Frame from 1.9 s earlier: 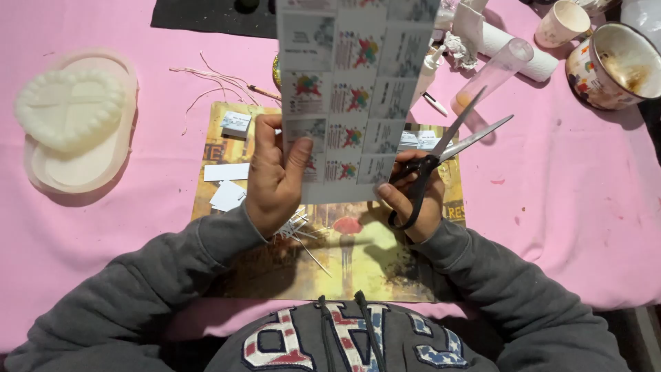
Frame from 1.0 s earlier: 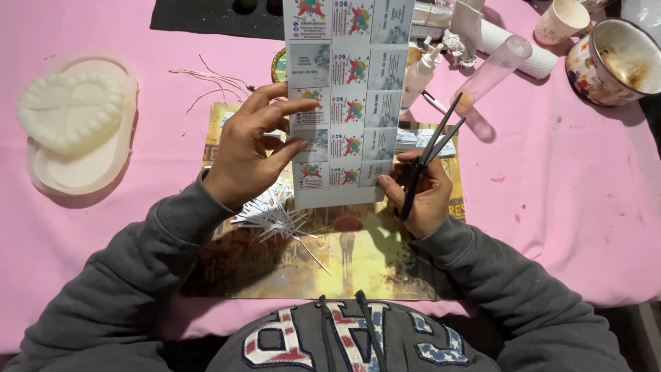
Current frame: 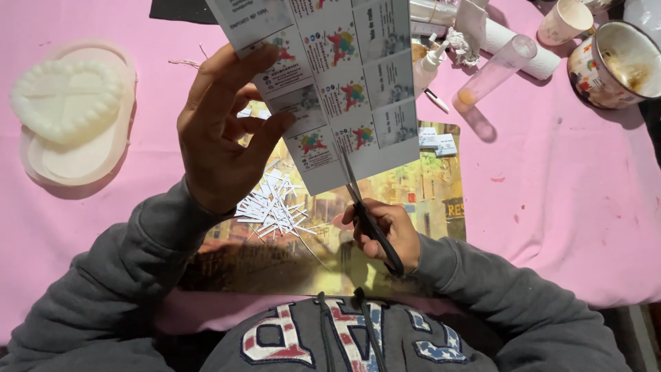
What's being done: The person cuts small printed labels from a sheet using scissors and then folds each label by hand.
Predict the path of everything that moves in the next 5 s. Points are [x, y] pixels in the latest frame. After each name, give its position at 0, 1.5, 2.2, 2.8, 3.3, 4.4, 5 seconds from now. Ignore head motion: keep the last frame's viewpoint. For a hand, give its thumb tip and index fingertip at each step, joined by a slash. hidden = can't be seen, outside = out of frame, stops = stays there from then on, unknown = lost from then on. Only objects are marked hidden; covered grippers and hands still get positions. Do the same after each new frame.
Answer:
printed label sheet: [336, 67] [342, 70] [342, 70] [340, 70] [344, 72] [356, 77] [364, 82]
left hand: [288, 118]/[268, 63] [294, 123]/[279, 75] [293, 123]/[275, 73] [291, 123]/[275, 74] [296, 125]/[281, 80] [308, 143]/[299, 89] [316, 151]/[309, 95]
right hand: [373, 253]/[347, 222] [368, 250]/[348, 219] [362, 247]/[348, 218] [354, 242]/[344, 224] [351, 242]/[350, 224] [351, 231]/[353, 231] [352, 230]/[344, 225]

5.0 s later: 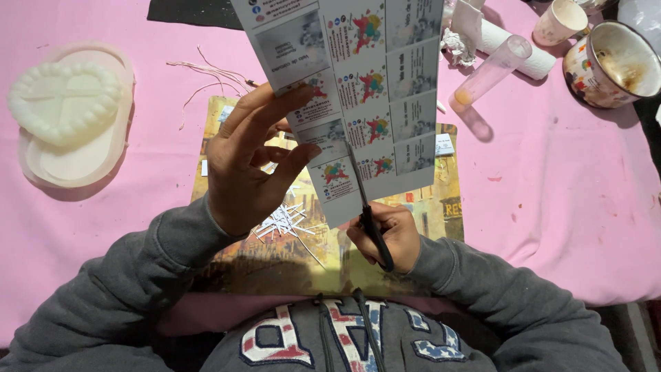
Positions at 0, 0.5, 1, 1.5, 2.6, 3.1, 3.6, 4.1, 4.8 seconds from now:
printed label sheet: [362, 83] [368, 87] [373, 89] [375, 90] [377, 94] [343, 67] [370, 88] [370, 84] [349, 77]
black-handled scissors: [365, 204] [367, 203] [369, 204] [369, 204] [372, 205] [359, 209] [369, 206] [368, 211] [375, 243]
left hand: [314, 151]/[306, 96] [318, 158]/[314, 105] [324, 160]/[321, 108] [323, 163]/[324, 112] [325, 167]/[328, 113] [296, 136]/[289, 80] [326, 163]/[323, 115] [326, 167]/[323, 119] [316, 158]/[302, 114]
right hand: [351, 230]/[343, 225] [353, 232]/[353, 232] [353, 230]/[352, 232] [353, 231]/[353, 233] [357, 235]/[349, 232] [357, 251]/[349, 246] [355, 244]/[342, 228] [354, 245]/[343, 229] [350, 249]/[345, 246]

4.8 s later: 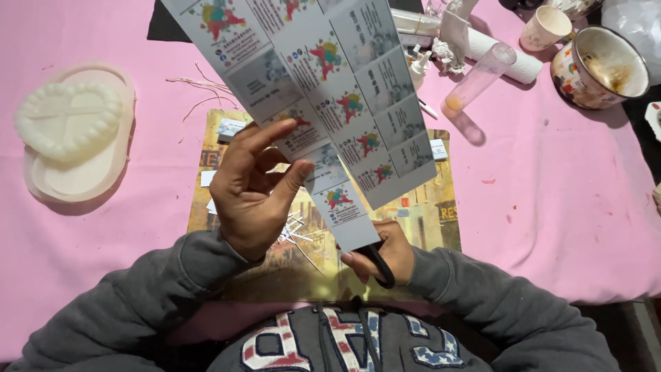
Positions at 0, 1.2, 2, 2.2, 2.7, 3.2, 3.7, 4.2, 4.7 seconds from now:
printed label sheet: [336, 88] [346, 97] [344, 96] [351, 94] [354, 89] [380, 102] [387, 109] [390, 113] [391, 114]
black-handled scissors: [370, 248] [377, 270] [381, 266] [377, 239] [365, 216] [370, 209] stops
left hand: [307, 166]/[292, 124] [327, 186]/[316, 144] [326, 185]/[314, 142] [324, 182]/[314, 138] [299, 166]/[307, 124] [324, 188]/[338, 148] [334, 195]/[344, 154] [334, 199]/[350, 157] [334, 200]/[351, 160]
right hand: [346, 255]/[341, 251] [352, 252]/[334, 234] [353, 251]/[333, 230] [362, 263]/[338, 240] [372, 261]/[355, 245] [361, 243]/[349, 239] [355, 249]/[338, 225] [347, 242]/[340, 231] [350, 243]/[342, 231]

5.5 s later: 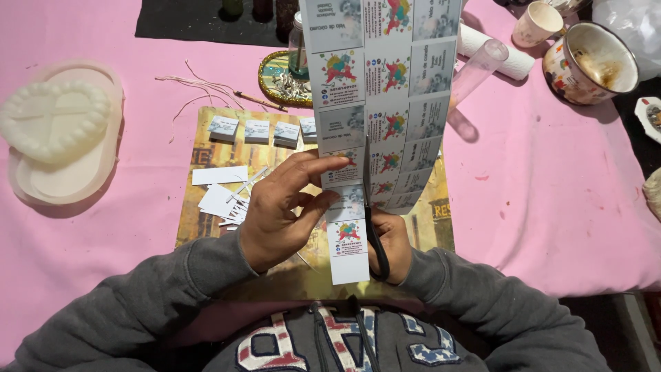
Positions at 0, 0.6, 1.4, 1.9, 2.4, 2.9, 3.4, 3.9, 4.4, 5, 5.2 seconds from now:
printed label sheet: [386, 113] [384, 111] [364, 113] [365, 116] [370, 120] [374, 124] [376, 127] [376, 130] [374, 129] [365, 144] [366, 145]
black-handled scissors: [369, 210] [369, 209] [361, 213] [361, 213] [364, 213] [365, 212] [367, 212] [368, 214] [368, 214] [361, 222] [361, 223]
left hand: [331, 202]/[346, 161] [330, 202]/[345, 161] [314, 177]/[317, 138] [317, 178]/[320, 140] [320, 185]/[325, 147] [324, 190]/[329, 153] [326, 192]/[334, 156] [329, 195]/[336, 158] [331, 197]/[335, 159] [318, 182]/[318, 152] [318, 183]/[318, 151]
right hand: [345, 236]/[334, 223] [345, 235]/[335, 224] [340, 247]/[336, 231] [340, 251]/[335, 232] [343, 251]/[339, 234] [344, 251]/[340, 232] [344, 247]/[338, 230] [342, 249]/[336, 228] [342, 255]/[334, 227] [340, 263]/[335, 243] [340, 259]/[335, 242]

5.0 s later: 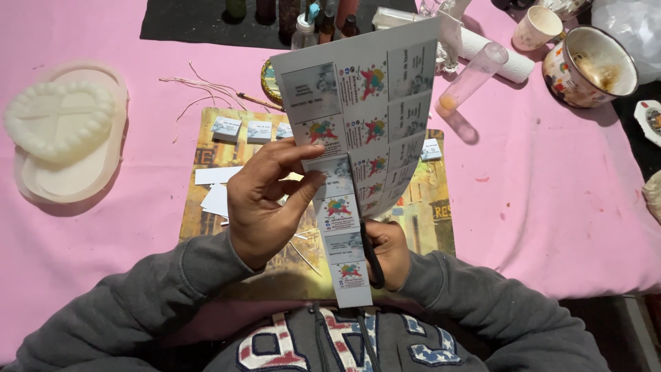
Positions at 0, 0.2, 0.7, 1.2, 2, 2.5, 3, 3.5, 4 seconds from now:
printed label sheet: [367, 145] [368, 145] [374, 151] [372, 150] [380, 155] [379, 155] [380, 155] [377, 153] [375, 152]
black-handled scissors: [362, 222] [363, 223] [365, 222] [374, 246] [367, 223] [369, 225] [372, 235] hidden hidden
left hand: [320, 182]/[320, 152] [320, 183]/[320, 151] [325, 189]/[328, 158] [330, 192]/[330, 159] [328, 194]/[333, 161] [330, 195]/[335, 160] [332, 195]/[335, 161] [336, 201]/[336, 165] [335, 200]/[336, 165]
right hand: [341, 262]/[337, 244] [341, 259]/[337, 242] [343, 251]/[336, 241] [340, 267]/[332, 235] [345, 254]/[339, 239] [345, 259]/[339, 240] [343, 261]/[333, 232] [340, 282]/[334, 233] [340, 282]/[334, 229]

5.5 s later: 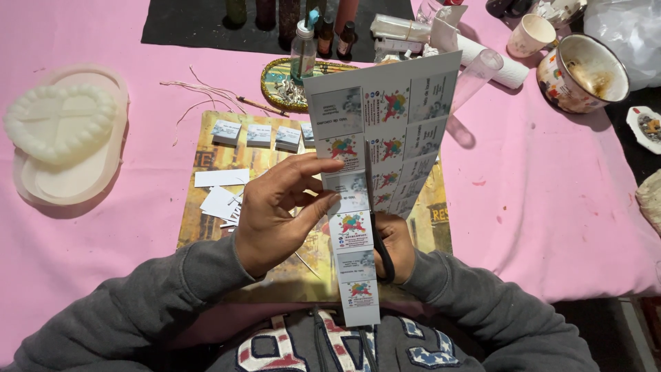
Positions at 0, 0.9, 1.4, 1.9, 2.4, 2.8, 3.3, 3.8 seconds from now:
right hand: [345, 245]/[333, 227] [343, 246]/[335, 221] [343, 243]/[335, 218] [346, 243]/[339, 214] stops

